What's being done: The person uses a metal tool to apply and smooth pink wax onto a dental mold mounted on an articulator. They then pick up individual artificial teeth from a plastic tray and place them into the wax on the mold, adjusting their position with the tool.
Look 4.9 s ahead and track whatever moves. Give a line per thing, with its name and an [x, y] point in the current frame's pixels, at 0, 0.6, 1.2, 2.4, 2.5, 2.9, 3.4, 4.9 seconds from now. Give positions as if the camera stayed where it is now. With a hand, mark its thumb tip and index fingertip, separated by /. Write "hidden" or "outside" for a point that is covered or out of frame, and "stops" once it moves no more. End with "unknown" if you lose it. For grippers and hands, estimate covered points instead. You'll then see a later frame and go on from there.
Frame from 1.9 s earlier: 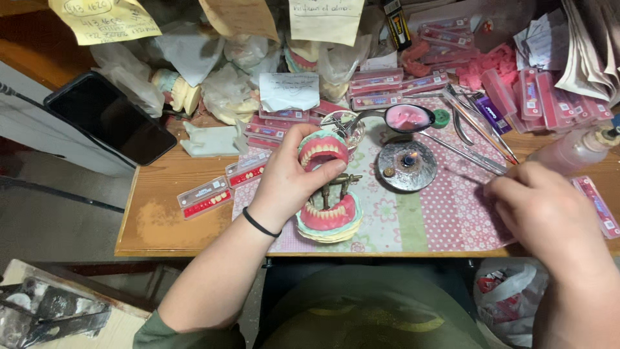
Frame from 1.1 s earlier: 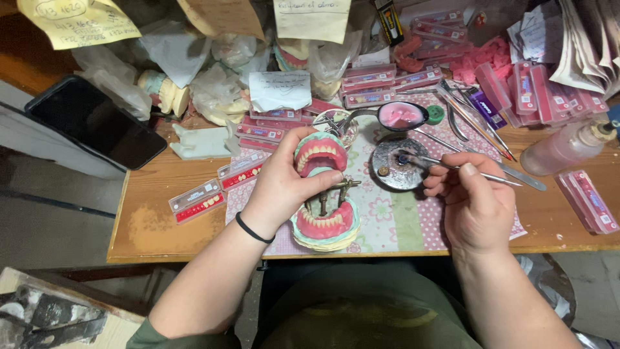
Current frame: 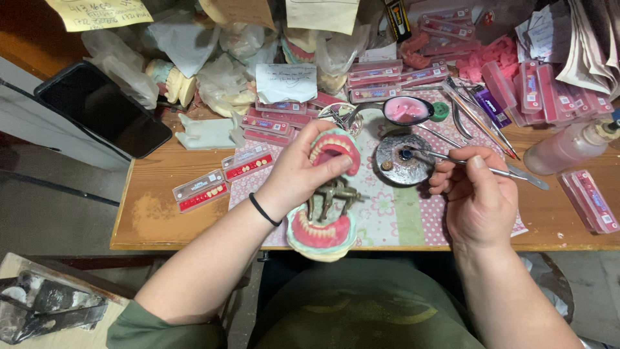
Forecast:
articulator with pink wax denture molds: [328, 194] [325, 204] [324, 208] [322, 213] [323, 213] [323, 214] [322, 215] [328, 200]
metal wax carving tool: [469, 165] [471, 168] [431, 190] [428, 192] [429, 193] [430, 206] [403, 234] [379, 158]
left hand: [348, 162]/[338, 134] [360, 176]/[362, 159] [360, 181]/[366, 160] [362, 193]/[374, 170] [363, 194]/[374, 170] [363, 194]/[374, 171] [360, 193]/[366, 176] [342, 167]/[343, 134]
right hand: [474, 157]/[456, 155] [477, 163]/[451, 155] [434, 180]/[415, 184] [426, 181]/[412, 189] [427, 183]/[412, 191] [418, 193]/[402, 203] [389, 211]/[378, 214] [345, 155]/[366, 169]

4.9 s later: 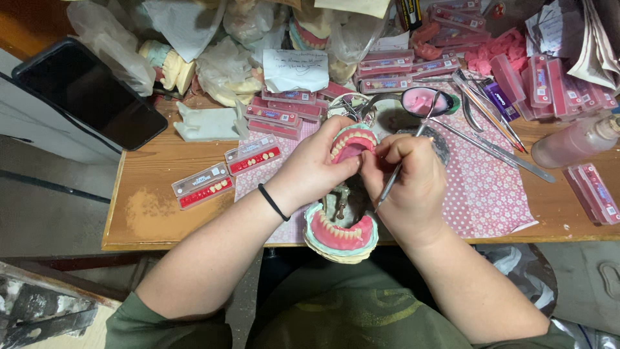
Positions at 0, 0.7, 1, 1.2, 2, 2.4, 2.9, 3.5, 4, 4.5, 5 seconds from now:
metal wax carving tool: [405, 152] [411, 163] [404, 151] [401, 152] [436, 175] [505, 97] [481, 71] [486, 71] [536, 151] [485, 162] [483, 163]
left hand: [360, 161]/[360, 126] [361, 161]/[358, 127] [357, 161]/[358, 130] [357, 160]/[357, 128] [364, 165]/[363, 130] [363, 167]/[363, 131] [363, 169]/[363, 133] [364, 169]/[363, 134] [363, 165]/[358, 138] [362, 162]/[359, 138] [363, 163]/[369, 138]
right hand: [367, 148]/[392, 163] [367, 159]/[397, 172] [360, 150]/[391, 164] [366, 149]/[388, 163] [395, 161]/[427, 173] [456, 103]/[495, 89] [444, 83]/[471, 69] [441, 93]/[476, 63] [510, 128]/[485, 112] [483, 150]/[470, 147] [487, 155]/[474, 152]

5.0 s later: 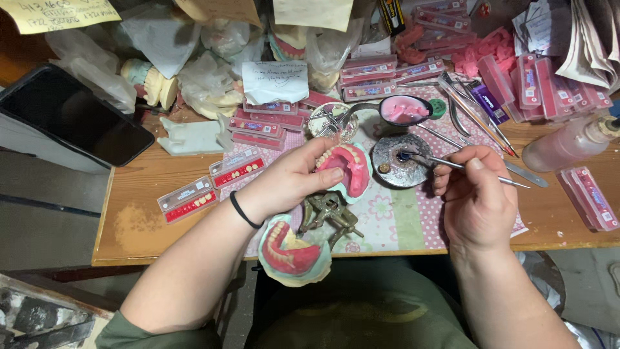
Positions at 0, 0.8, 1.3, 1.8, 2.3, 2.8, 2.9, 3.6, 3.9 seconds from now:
metal wax carving tool: [467, 170] [465, 170] [465, 170] [422, 195] [421, 196] [424, 204] [425, 204] [465, 133] [463, 132]
left hand: [340, 175]/[350, 147] [347, 189]/[346, 181] [346, 190]/[347, 182] [346, 187]/[354, 177] [346, 188]/[352, 176] [345, 189]/[355, 175] [345, 189]/[356, 176] [345, 188]/[351, 180] [344, 188]/[352, 180]
right hand: [470, 162]/[458, 158] [468, 165]/[461, 163] [467, 166]/[461, 162] [434, 199]/[418, 189] [436, 197]/[415, 191] [435, 205]/[417, 201] [435, 207]/[417, 202] [481, 124]/[462, 123] [486, 126]/[464, 124]

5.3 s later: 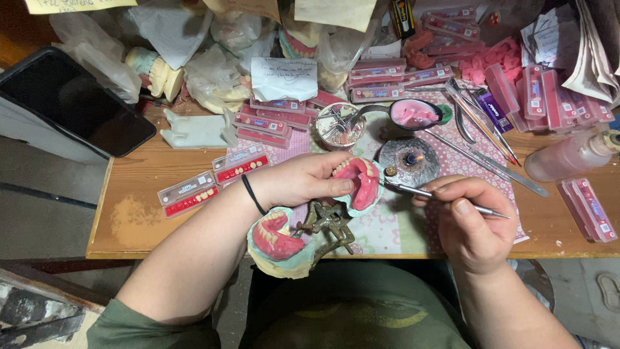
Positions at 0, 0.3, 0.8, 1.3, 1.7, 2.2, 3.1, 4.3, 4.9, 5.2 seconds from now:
articulator with pink wax denture molds: [318, 215] [318, 216] [319, 217] [318, 217] [318, 215] [314, 216] [170, 231] [162, 225] stops
metal wax carving tool: [449, 200] [443, 200] [497, 145] [526, 155] [494, 188] [480, 184] [474, 181] stops
clear plastic tray of artificial teeth with red insert: [240, 164] [240, 164] [240, 164] [240, 164] [240, 164] [240, 164] [240, 164] [235, 165] [224, 170] [225, 170]
left hand: [353, 188]/[356, 184] [351, 187]/[359, 182] [352, 188]/[360, 181] [352, 187]/[360, 181] [350, 185]/[360, 181] [346, 184]/[358, 174] [138, 189]/[140, 172] [128, 186]/[126, 178] stops
right hand: [457, 206]/[441, 196] [454, 205]/[439, 197] [511, 142]/[499, 138] [530, 171]/[512, 146] [481, 183]/[479, 173] [488, 180]/[487, 181] [342, 225]/[341, 215] [230, 166]/[228, 162] [235, 183]/[231, 177] [238, 177]/[239, 171]

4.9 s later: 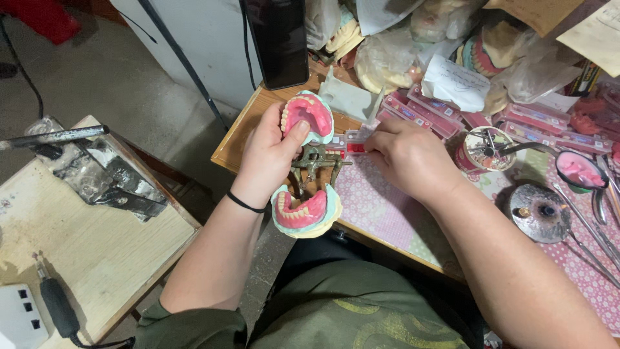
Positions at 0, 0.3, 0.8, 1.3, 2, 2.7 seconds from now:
articulator with pink wax denture molds: [308, 165] [311, 166] [315, 165] [368, 170] [460, 194] [456, 196]
clear plastic tray of artificial teeth with red insert: [366, 142] [363, 143] [360, 146] [405, 149] stops
small artificial tooth: hidden hidden hidden [433, 167] [522, 207] [517, 176]
left hand: [303, 120]/[298, 113] [305, 122]/[299, 112] [311, 122]/[302, 106] [365, 125]/[349, 105] [462, 160]/[438, 133] [451, 161]/[428, 134]
right hand: [372, 158]/[372, 152] [372, 155]/[374, 150] [366, 156]/[369, 147] [430, 174]/[442, 168] [517, 212]/[529, 187] [518, 182]/[528, 168]

